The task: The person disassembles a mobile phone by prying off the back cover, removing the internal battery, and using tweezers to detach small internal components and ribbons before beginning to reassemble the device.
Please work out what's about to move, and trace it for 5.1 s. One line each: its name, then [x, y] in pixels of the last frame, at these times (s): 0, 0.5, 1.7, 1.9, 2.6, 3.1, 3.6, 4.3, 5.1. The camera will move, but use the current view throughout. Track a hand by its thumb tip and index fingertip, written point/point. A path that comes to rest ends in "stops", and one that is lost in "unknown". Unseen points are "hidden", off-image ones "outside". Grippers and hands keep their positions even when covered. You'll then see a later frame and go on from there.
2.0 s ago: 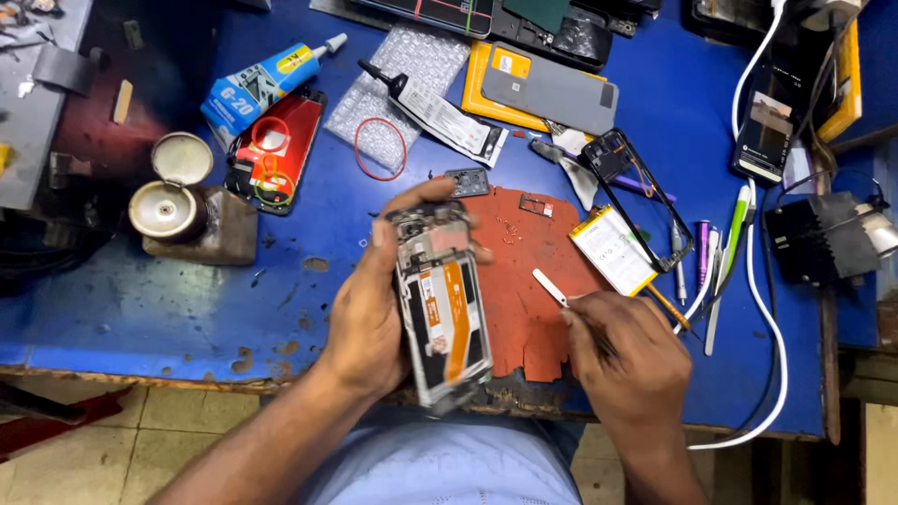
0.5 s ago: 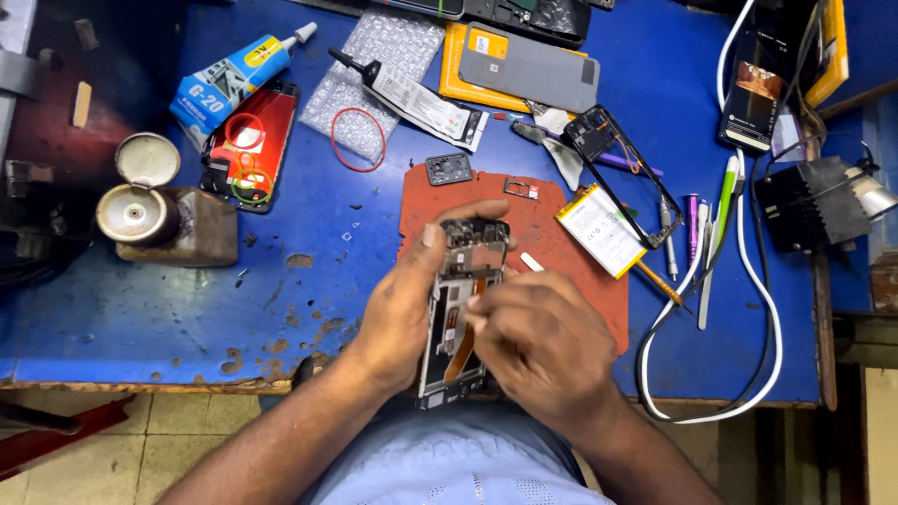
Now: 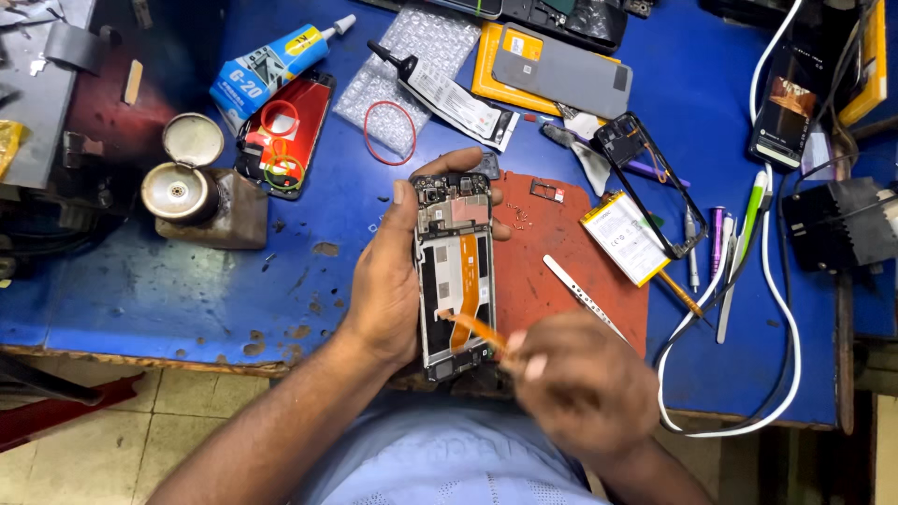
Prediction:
opened smartphone: [455, 276] [479, 296] [475, 299] [473, 296] [443, 273] [435, 270] [433, 270] [434, 272] [444, 260]
phone battery with yellow edges: [624, 238] [624, 238] [624, 238] [624, 238] [627, 223] [616, 271] [589, 302] [515, 311] [477, 295]
left hand: [394, 180]/[475, 157] [437, 215]/[504, 181] [446, 222]/[506, 191] [446, 223]/[504, 191] [379, 197]/[432, 152] [451, 267]/[431, 158] [430, 241]/[427, 161] [343, 221]/[426, 152] [364, 278]/[439, 169]
right hand: [500, 368]/[531, 365] [494, 302]/[497, 268] [487, 298]/[485, 264] [490, 300]/[482, 264] [637, 254]/[646, 239] [668, 269]/[622, 249] [659, 302]/[571, 251] [496, 349]/[510, 274] [428, 352]/[487, 230]

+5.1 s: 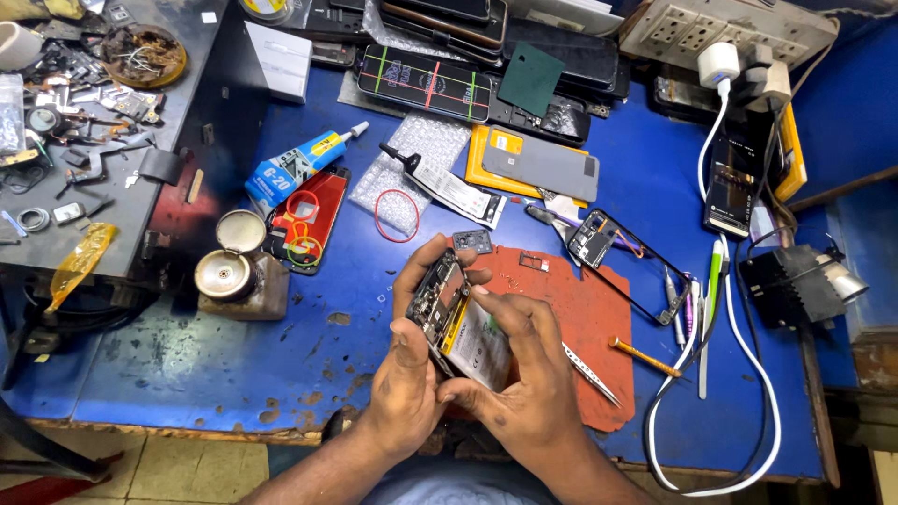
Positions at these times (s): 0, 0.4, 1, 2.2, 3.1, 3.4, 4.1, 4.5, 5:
opened smartphone: [449, 317] [449, 320] [454, 321] [456, 327] [455, 331] [458, 326] [443, 323] [455, 316] [471, 329]
phone battery with yellow edges: [477, 344] [477, 347] [480, 349] [480, 355] [473, 358] [476, 357] [456, 349] hidden hidden
left hand: [392, 331]/[442, 245] [394, 331]/[443, 246] [401, 331]/[451, 247] [421, 350]/[454, 254] [427, 350]/[456, 258] [404, 336]/[448, 253] [376, 322]/[434, 245] [452, 326]/[421, 242] [466, 318]/[435, 276]
right hand: [438, 398]/[482, 292] [439, 399]/[478, 295] [441, 403]/[480, 297] [446, 407]/[484, 300] [444, 401]/[481, 300] [455, 399]/[485, 301] [442, 403]/[470, 339] [487, 373]/[495, 338] [521, 349]/[509, 336]

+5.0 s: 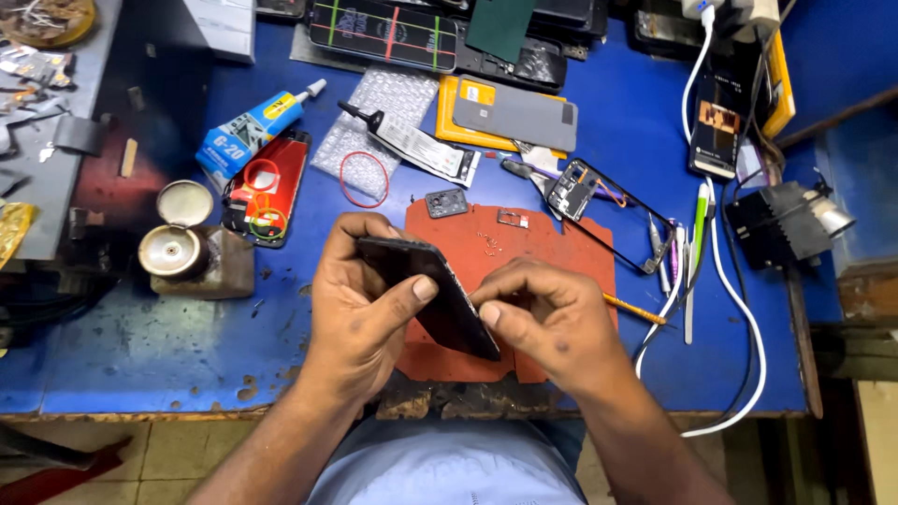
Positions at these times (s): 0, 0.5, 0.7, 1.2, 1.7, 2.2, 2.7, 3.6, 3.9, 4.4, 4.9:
left hand: [426, 284]/[391, 241] [445, 295]/[411, 253] [444, 296]/[412, 255] [440, 298]/[406, 254] [441, 295]/[410, 250] [439, 297]/[410, 250] stops
right hand: [491, 313]/[479, 299] [489, 320]/[490, 319] [492, 321]/[489, 321] [484, 326]/[484, 323] [485, 320]/[483, 322] [483, 319]/[481, 321] [482, 320]/[482, 320] [479, 329]/[482, 326] stops

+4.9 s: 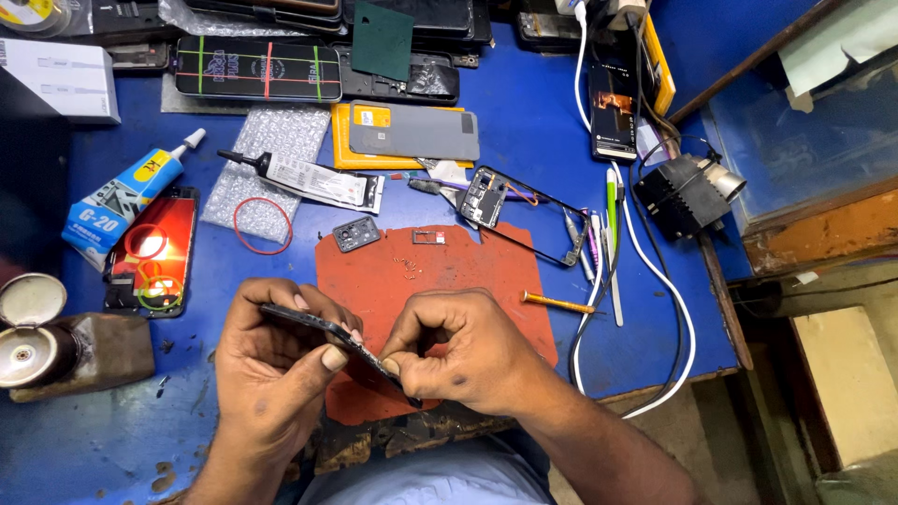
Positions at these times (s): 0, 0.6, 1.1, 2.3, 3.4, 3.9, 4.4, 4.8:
opened smartphone: [342, 349] [343, 348] [344, 346] [344, 348] [333, 342] [335, 327] [308, 331] [297, 335]
phone battery with yellow edges: hidden hidden hidden hidden hidden [355, 331] [335, 333] [310, 336]
black charging cable: [678, 345] [678, 345] [678, 345] [678, 345] [678, 345] [678, 345] [592, 329] [593, 371]
left hand: [344, 352]/[302, 308] [342, 351]/[302, 308] [344, 351]/[304, 308] [343, 350]/[303, 307] [329, 338]/[283, 297] [366, 363]/[246, 262] [315, 355]/[220, 277] [242, 369]/[222, 264]
right hand: [398, 369]/[397, 366] [402, 370]/[399, 365] [399, 366]/[399, 364] [406, 367]/[399, 364] [400, 379]/[391, 360] [405, 376]/[398, 343] [613, 209]/[625, 181] [608, 273]/[600, 255]

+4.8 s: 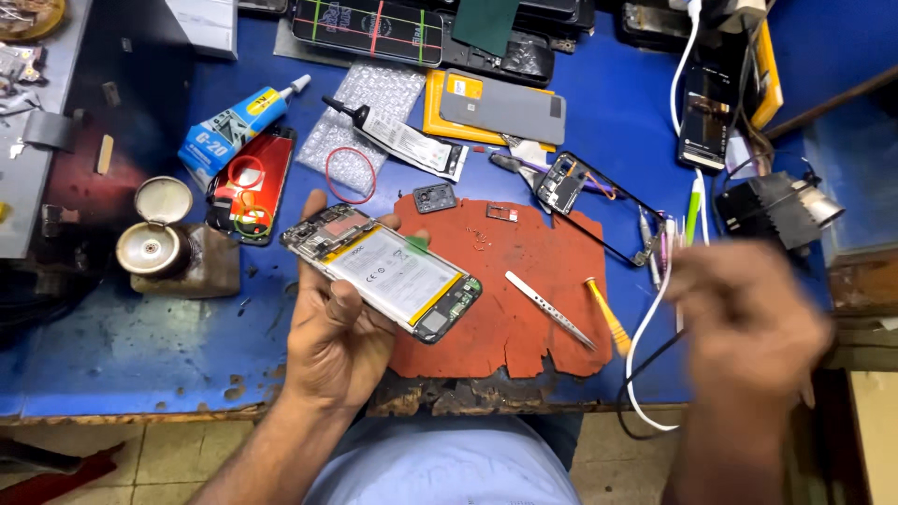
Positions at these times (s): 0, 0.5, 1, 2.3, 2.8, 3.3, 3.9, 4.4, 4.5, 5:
opened smartphone: [382, 274] [371, 279] [362, 288] [429, 347] [463, 188] [461, 205] [462, 208] [465, 240] stops
phone battery with yellow edges: [393, 276] [392, 286] [390, 297] [451, 338] hidden hidden hidden [478, 234] stops
black charging cable: [645, 365] [672, 432] [667, 422] [719, 382] [727, 368] [729, 348] stops
left hand: [340, 288]/[323, 199] [362, 320]/[291, 202] [377, 343]/[276, 205] [376, 362]/[372, 325] [426, 207]/[417, 198] [433, 214]/[432, 200] [432, 222]/[420, 217] [402, 250]/[420, 216] [404, 251]/[420, 219] [409, 254]/[419, 220]
right hand: [682, 270]/[679, 250] [484, 335]/[492, 312] [488, 336]/[492, 319] [487, 338]/[484, 312] [509, 236]/[510, 213] [501, 246]/[497, 218] [500, 249]/[496, 216] [506, 253]/[509, 225] stops

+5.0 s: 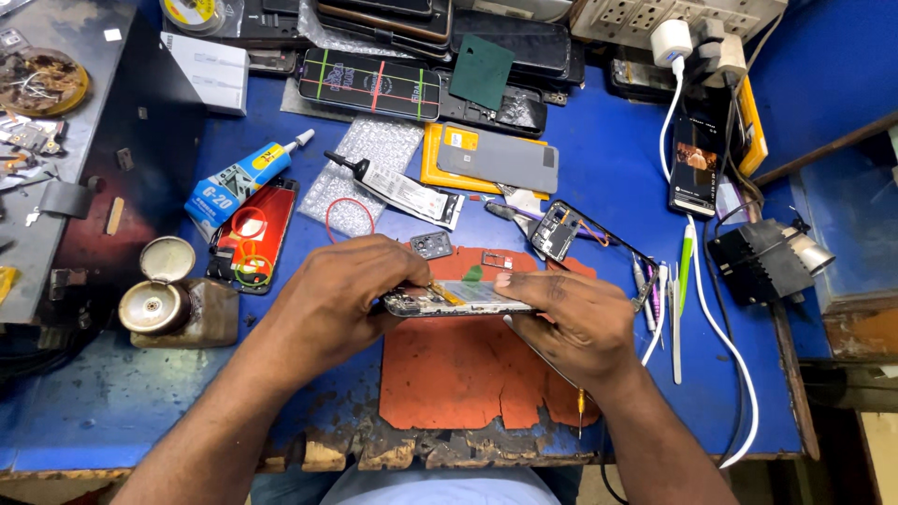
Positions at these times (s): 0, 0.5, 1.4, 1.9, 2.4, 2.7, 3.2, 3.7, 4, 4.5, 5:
opened smartphone: [462, 299] [459, 292] [461, 290] [457, 289] [460, 289] [461, 284] [457, 290] [453, 299] [456, 292] [453, 303] [437, 321]
phone battery with yellow edges: [474, 293] [470, 288] hidden hidden hidden hidden hidden hidden hidden hidden [457, 319]
black charging cable: [738, 411] [738, 412] [737, 409] [735, 408] [737, 405] [736, 405] [738, 406] [751, 358] [758, 331] [770, 342] [767, 312]
left hand: [408, 311]/[417, 279] [416, 303]/[417, 274] [415, 303]/[414, 278] [409, 302]/[411, 278] [413, 303]/[412, 279] [417, 298]/[415, 272] [411, 302]/[403, 280] [418, 315]/[416, 288] [423, 302]/[414, 279] [403, 311]/[410, 291] [418, 329]/[375, 265]
right hand: [509, 312]/[506, 285] [506, 310]/[508, 290] [505, 306]/[504, 281] [502, 305]/[502, 282] [504, 302]/[503, 280] [504, 302]/[502, 279] [506, 304]/[502, 283] [508, 309]/[499, 286] [500, 309]/[498, 290] [500, 317]/[495, 298] [508, 348]/[500, 320]

